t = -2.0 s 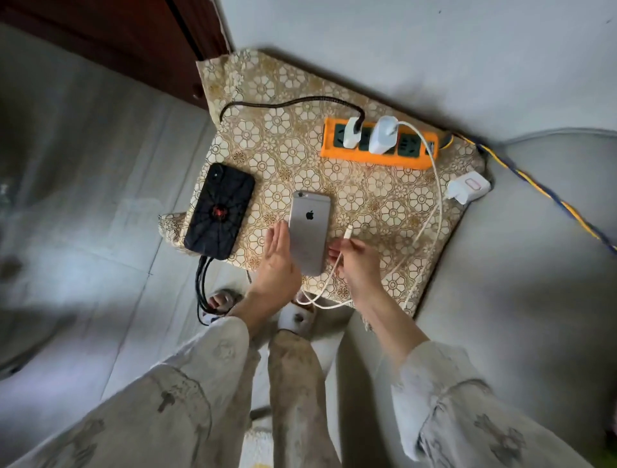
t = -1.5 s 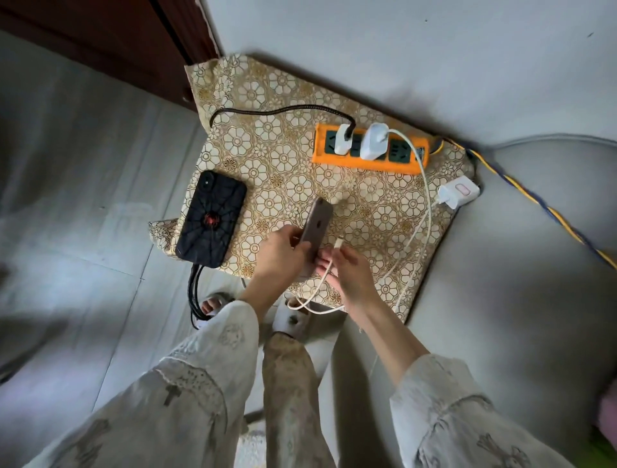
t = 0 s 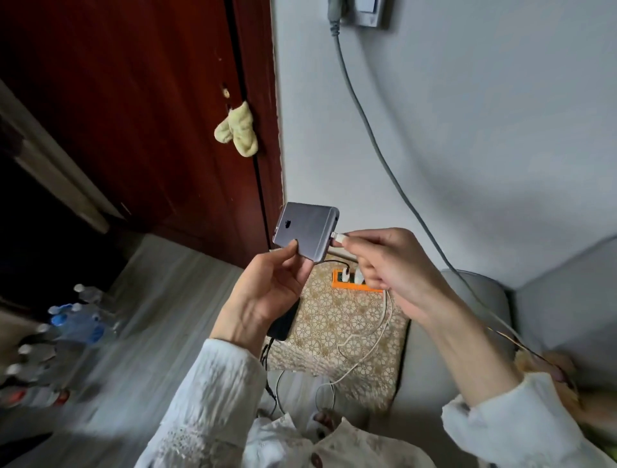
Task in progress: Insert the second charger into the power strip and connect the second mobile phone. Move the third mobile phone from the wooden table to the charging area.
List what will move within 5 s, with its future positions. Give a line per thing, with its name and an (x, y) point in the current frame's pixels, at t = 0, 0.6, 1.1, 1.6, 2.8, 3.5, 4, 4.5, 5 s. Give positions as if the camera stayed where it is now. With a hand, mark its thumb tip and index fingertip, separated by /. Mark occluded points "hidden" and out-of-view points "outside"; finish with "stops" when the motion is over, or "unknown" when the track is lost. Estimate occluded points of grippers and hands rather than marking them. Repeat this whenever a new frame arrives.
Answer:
silver iPhone: (306, 230) (293, 202) (317, 280) (309, 322) stops
white charging cable: (362, 361) (360, 363) (331, 372) (334, 388) (253, 433) stops
black braided charging cable: (267, 371) (267, 371) (267, 371) (267, 371) (267, 371) (222, 439) (252, 433) (229, 409) (220, 446)
left hand: (302, 244)/(305, 241) (288, 219)/(288, 222) (305, 279)/(312, 273) (282, 335)/(283, 323) (244, 331)/(248, 324) (167, 454)/(175, 445) outside outside outside
right hand: (340, 243)/(332, 255) (341, 231)/(334, 251) (327, 278)/(324, 286) (317, 329)/(313, 322) (285, 334)/(283, 339) (214, 410)/(215, 412) (261, 398)/(256, 393) (255, 384)/(258, 375) (256, 401)/(252, 392)

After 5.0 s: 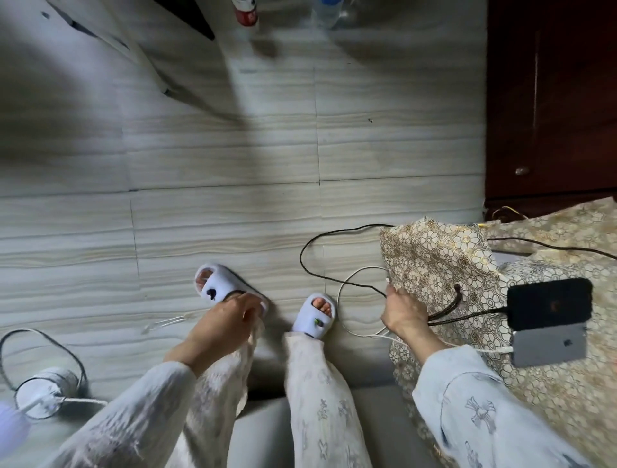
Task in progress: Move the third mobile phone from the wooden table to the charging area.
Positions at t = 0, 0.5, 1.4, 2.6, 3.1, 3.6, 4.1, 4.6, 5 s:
black braided charging cable: (313, 270) (300, 259) stops
left hand: (253, 305)/(265, 300) outside unknown
right hand: (393, 308)/(392, 287) (15, 188)/(53, 190) unknown

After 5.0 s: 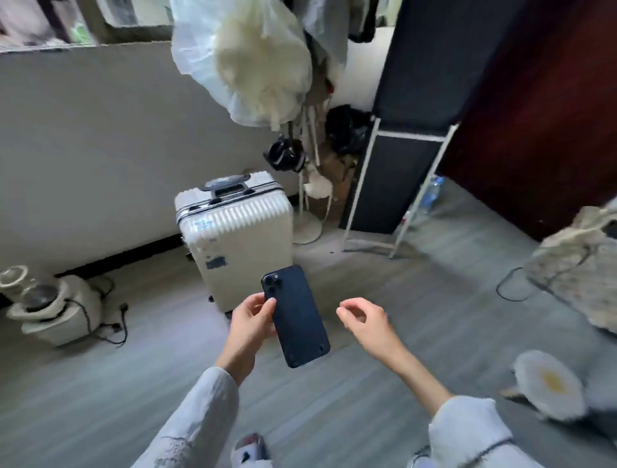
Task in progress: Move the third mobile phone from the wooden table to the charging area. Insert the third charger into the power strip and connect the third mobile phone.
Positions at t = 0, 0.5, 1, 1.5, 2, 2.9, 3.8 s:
dark blue iPhone: (296, 317) (461, 241) (560, 227) outside outside outside outside
left hand: (275, 300)/(284, 298) (450, 226)/(456, 229) (553, 214)/(563, 216) outside outside outside outside
right hand: (336, 310)/(336, 308) (508, 258)/(505, 258) (612, 255)/(609, 252) outside outside outside outside

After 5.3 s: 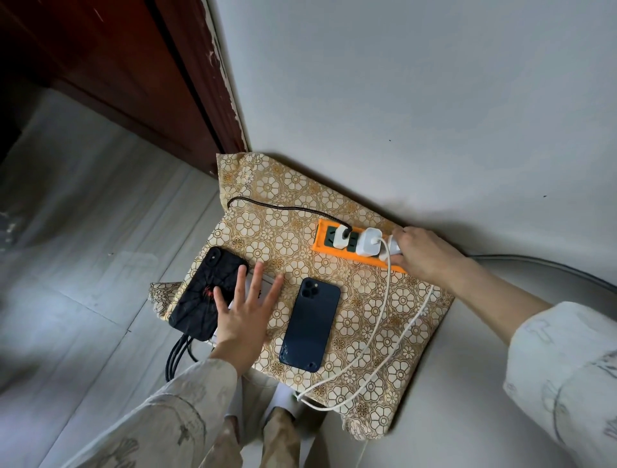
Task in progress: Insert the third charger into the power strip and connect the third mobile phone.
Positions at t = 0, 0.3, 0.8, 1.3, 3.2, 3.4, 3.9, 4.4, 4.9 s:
long white charging cable: (376, 371) (377, 378) (377, 363) (350, 388) (329, 363) (323, 366) (321, 354) (318, 378) (307, 352)
left hand: (270, 337)/(276, 269) (273, 332)/(275, 268) (275, 331)/(278, 270) (285, 397)/(305, 360) (291, 443)/(294, 437) (288, 439)/(290, 435) (265, 430)/(272, 420) (283, 461)/outside outside/(318, 466)
right hand: (382, 258)/(396, 240) (382, 259)/(395, 240) (380, 318)/(375, 331) (358, 401)/(344, 411) (353, 405)/(346, 393) (355, 404)/(347, 386) (356, 403)/(344, 392) (349, 415)/(338, 408) outside

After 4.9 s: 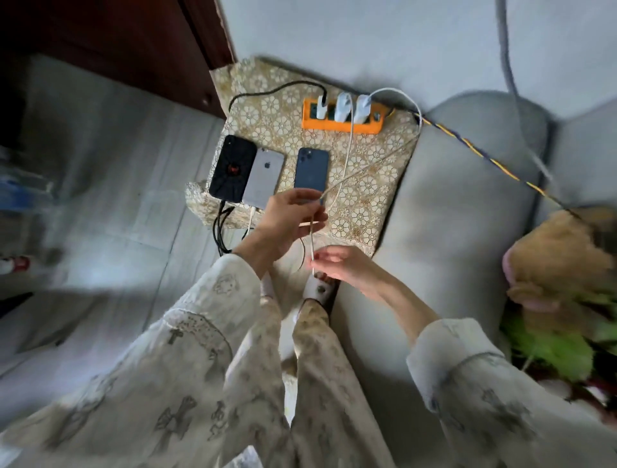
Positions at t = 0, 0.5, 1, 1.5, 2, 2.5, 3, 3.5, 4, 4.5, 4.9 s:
long white charging cable: (314, 217) (371, 151) outside outside outside outside outside outside outside (408, 7) (342, 218)
left hand: (318, 206)/(322, 198) (343, 257)/(365, 247) outside (370, 183)/(383, 175) (378, 132)/(386, 134) unknown
right hand: (310, 265)/(306, 263) (439, 83)/(433, 84) (354, 130)/(332, 152) unknown

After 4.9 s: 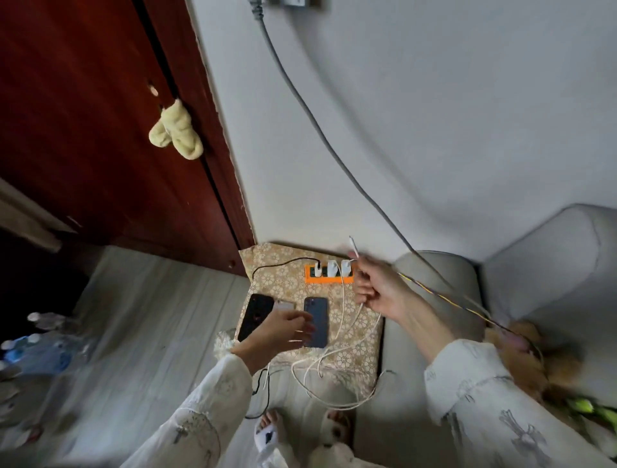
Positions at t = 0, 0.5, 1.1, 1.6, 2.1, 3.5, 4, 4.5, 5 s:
dark blue iPhone: (317, 322) (317, 322) (316, 323) (300, 313) (296, 310) (300, 328) stops
long white charging cable: (337, 349) (331, 369) (327, 362) (329, 366) (318, 364) (293, 383) (291, 379) (309, 363) (336, 353)
left hand: (303, 320)/(316, 321) (292, 339)/(296, 334) (308, 322)/(302, 318) (295, 317)/(296, 316) (292, 315)/(295, 313) (292, 329)/(294, 324) (266, 345)/(277, 323) (272, 351)/(280, 327) (287, 372)/(296, 354)
right hand: (353, 259)/(344, 257) (333, 331)/(327, 332) (333, 327)/(329, 327) (323, 336)/(320, 335) (309, 329)/(307, 329) (313, 343)/(310, 341) (312, 344)/(306, 338) (315, 347)/(312, 345) (331, 352)/(327, 357)

